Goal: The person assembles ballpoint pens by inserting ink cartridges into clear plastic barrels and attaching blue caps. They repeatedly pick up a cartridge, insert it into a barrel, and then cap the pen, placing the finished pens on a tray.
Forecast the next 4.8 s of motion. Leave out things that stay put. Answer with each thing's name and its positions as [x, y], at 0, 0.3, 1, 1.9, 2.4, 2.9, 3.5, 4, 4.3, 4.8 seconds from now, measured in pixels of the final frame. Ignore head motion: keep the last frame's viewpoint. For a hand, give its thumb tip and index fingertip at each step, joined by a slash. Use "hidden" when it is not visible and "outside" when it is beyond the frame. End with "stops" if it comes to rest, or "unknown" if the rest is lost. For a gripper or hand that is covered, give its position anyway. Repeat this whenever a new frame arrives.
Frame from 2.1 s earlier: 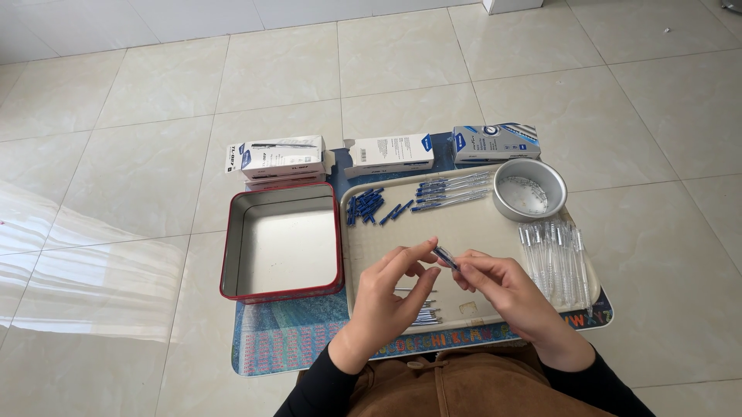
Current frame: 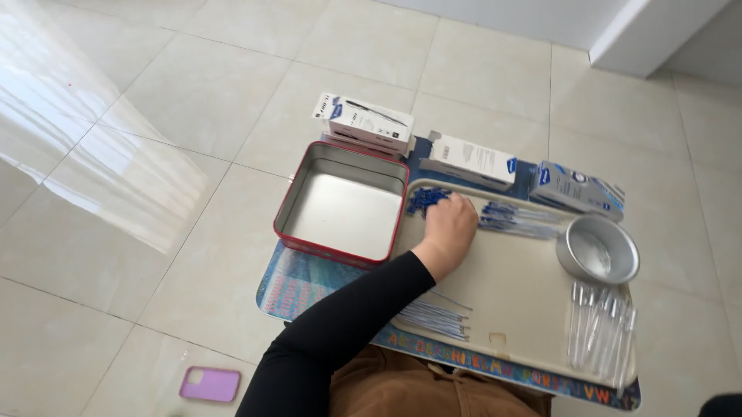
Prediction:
ink cartridge: [446, 299] [446, 299] [475, 315] [494, 289] [536, 263] [538, 259] [539, 261] [542, 263] [540, 257] [539, 257]
left hand: [459, 214]/[458, 215] [457, 233]/[456, 237] [453, 305]/[455, 296] [465, 292]/[460, 293] [494, 271]/[496, 270] [492, 266]/[497, 264] [491, 267]/[496, 266] [500, 266]/[512, 265] stops

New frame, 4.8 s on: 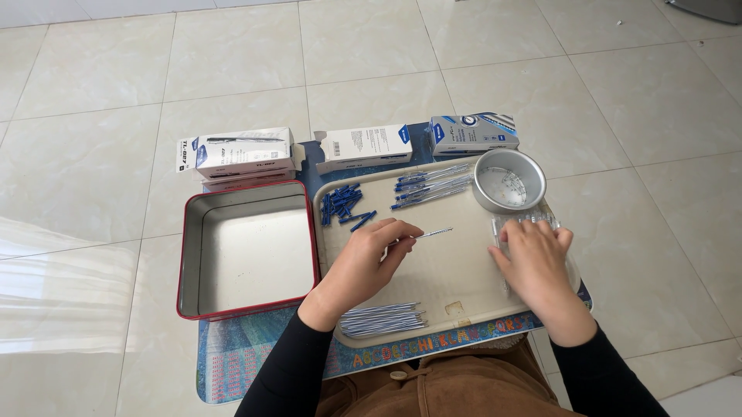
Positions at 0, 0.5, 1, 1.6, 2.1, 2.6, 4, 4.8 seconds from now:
ink cartridge: [422, 235] [413, 229] [415, 230] [426, 237] [422, 229] [430, 222] [408, 218] [407, 203]
clear pen barrel: [501, 246] [473, 245] [476, 244] [456, 253] [454, 234] [459, 235] [452, 230] [553, 171]
left hand: [410, 241]/[423, 237] [400, 232]/[409, 228] [401, 233]/[410, 231] [405, 231]/[415, 194] [346, 242]/[347, 225] [380, 216]/[386, 204] [373, 210]/[382, 213] [365, 206]/[373, 213]
right hand: [496, 251]/[504, 247] [465, 248]/[463, 239] [470, 244]/[465, 238] [442, 250]/[439, 241] [446, 237]/[441, 230] [441, 232]/[439, 223] [446, 230]/[441, 223] [545, 183]/[526, 178]

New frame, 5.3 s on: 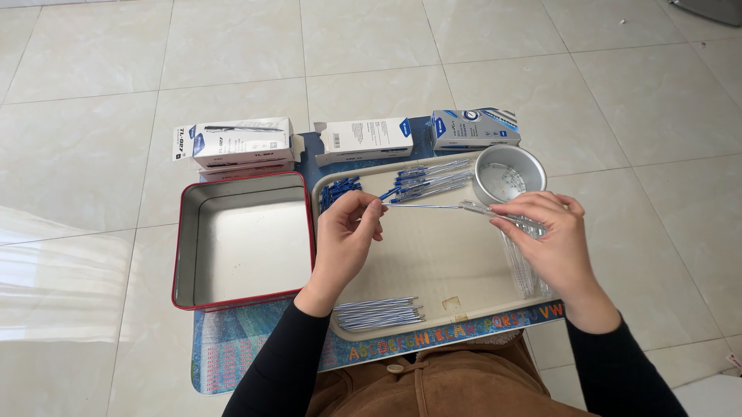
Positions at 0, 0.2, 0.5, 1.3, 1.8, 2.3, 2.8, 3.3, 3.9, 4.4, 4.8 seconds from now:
ink cartridge: [420, 206] [420, 206] [421, 208] [431, 222] hidden hidden hidden hidden hidden hidden hidden
clear pen barrel: [501, 217] [498, 218] [498, 219] [472, 229] [464, 227] [464, 228] [453, 233] [457, 231] [453, 233] [447, 210] [428, 171]
blue pen cap: [388, 193] [387, 192] [387, 192] [394, 195] [398, 197] [410, 216] [415, 225] [418, 218] [424, 219] [420, 208] [403, 174]
left hand: [376, 206]/[387, 209] [373, 205]/[384, 208] [374, 206]/[384, 209] [406, 219]/[410, 213] [385, 216]/[393, 200] [392, 217]/[403, 208] [399, 224]/[408, 219] [404, 220]/[407, 213] [415, 225]/[416, 205] [380, 207]/[381, 193] [354, 203]/[353, 191]
right hand: [495, 220]/[494, 212] [491, 221]/[490, 211] [491, 220]/[490, 211] [462, 234]/[459, 222] [446, 230]/[445, 221] [447, 228]/[445, 220] [439, 233]/[435, 225] [443, 228]/[439, 219] [441, 231]/[436, 219] [445, 211]/[439, 206] [428, 172]/[419, 168]

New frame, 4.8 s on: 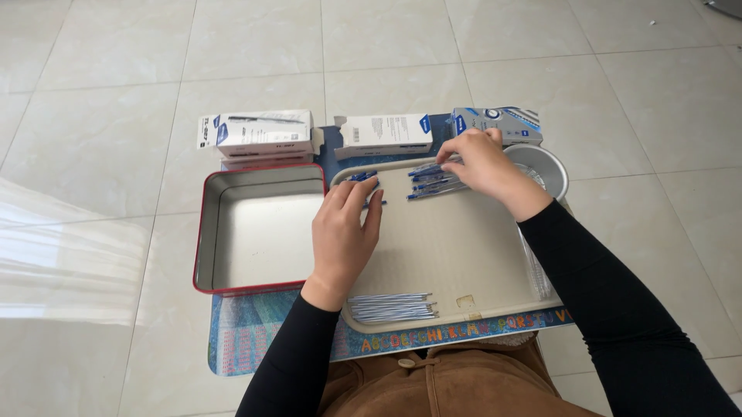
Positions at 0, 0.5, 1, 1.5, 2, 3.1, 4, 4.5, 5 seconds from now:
ink cartridge: hidden hidden hidden [414, 291] [426, 276] [419, 265] [431, 257] [399, 259] [404, 251]
clear pen barrel: hidden hidden hidden [531, 235] [510, 238] stops
left hand: [377, 194]/[376, 182] [367, 222]/[372, 216] [403, 306]/[395, 302] [404, 287]/[398, 295] [417, 278]/[409, 284] [411, 272]/[407, 275] [420, 263]/[416, 271] [390, 268]/[390, 278] [395, 258]/[394, 268]
right hand: [449, 167]/[440, 163] [516, 160]/[512, 159] [537, 200]/[542, 203] [512, 246]/[525, 248] [502, 249]/[495, 240] [538, 190]/[539, 193] [535, 145]/[536, 149] [479, 129]/[477, 126] [469, 131]/[469, 128]

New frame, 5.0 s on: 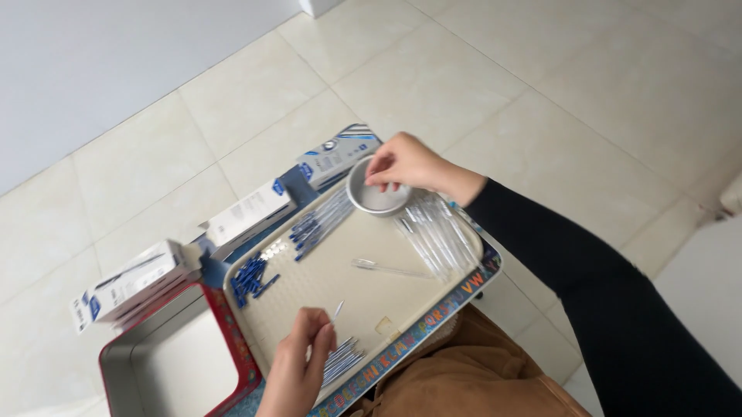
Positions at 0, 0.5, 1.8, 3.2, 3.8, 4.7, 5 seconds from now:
ink cartridge: [334, 317] [423, 217] [352, 293] [360, 326] [325, 319] [339, 315] hidden
clear pen barrel: [390, 269] [390, 269] [390, 269] [390, 269] [423, 272] [386, 302] [434, 259]
small metal spring: hidden [439, 203] [381, 275] [373, 306] [338, 311] hidden hidden
left hand: [326, 327]/[329, 337] [438, 226]/[429, 220] [375, 287]/[372, 276] [351, 342]/[369, 319] [319, 324]/[323, 318] [321, 327]/[333, 303] [275, 285]/[272, 267]
right hand: [366, 184]/[366, 182] [442, 210]/[442, 205] [406, 259]/[397, 243] [372, 306]/[365, 311] [416, 282]/[414, 266] [373, 312]/[370, 302] [428, 272]/[433, 263]

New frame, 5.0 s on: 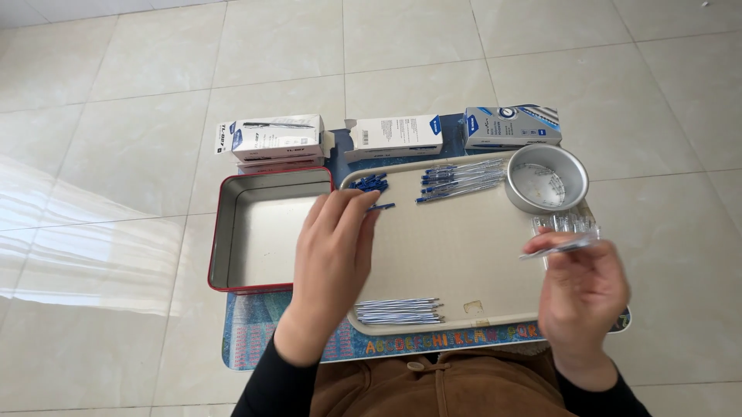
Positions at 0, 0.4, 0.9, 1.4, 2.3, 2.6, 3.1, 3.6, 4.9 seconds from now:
clear pen barrel: [559, 247] [506, 250] [485, 254] [470, 262] [470, 265] [475, 264] [467, 171] hidden hidden
blue pen cap: hidden hidden [419, 251] [432, 261] [440, 257] [444, 262] [438, 172] hidden hidden
left hand: [375, 217]/[378, 198] [371, 214]/[373, 211] [396, 251]/[404, 254] [408, 259]/[412, 261] [423, 267]/[422, 254] [428, 266]/[431, 256] [427, 175]/[433, 175] [365, 223]/[375, 215] [396, 300]/[390, 307]
right hand: [548, 258]/[554, 251] [500, 261]/[496, 247] [482, 264]/[478, 250] [466, 267]/[459, 256] [465, 269]/[457, 251] [473, 270]/[463, 255] [588, 227]/[608, 201] [566, 231]/[571, 212] [545, 190]/[545, 192]

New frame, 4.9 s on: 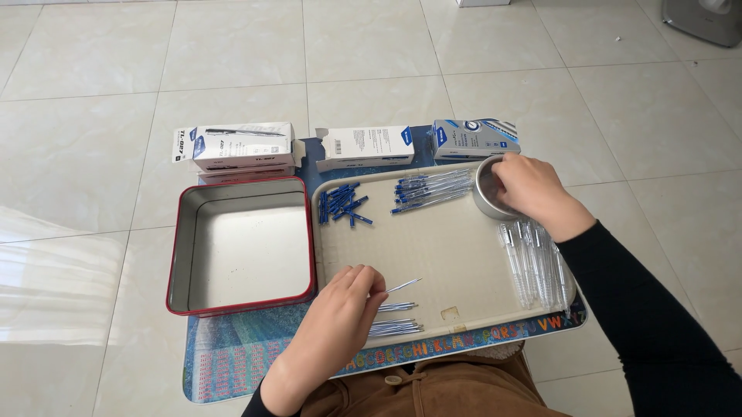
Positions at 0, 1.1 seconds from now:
ink cartridge: [394, 290] [459, 281]
left hand: [381, 293]/[376, 300] [452, 306]/[448, 306]
right hand: [507, 187]/[507, 189] [481, 247]/[469, 238]

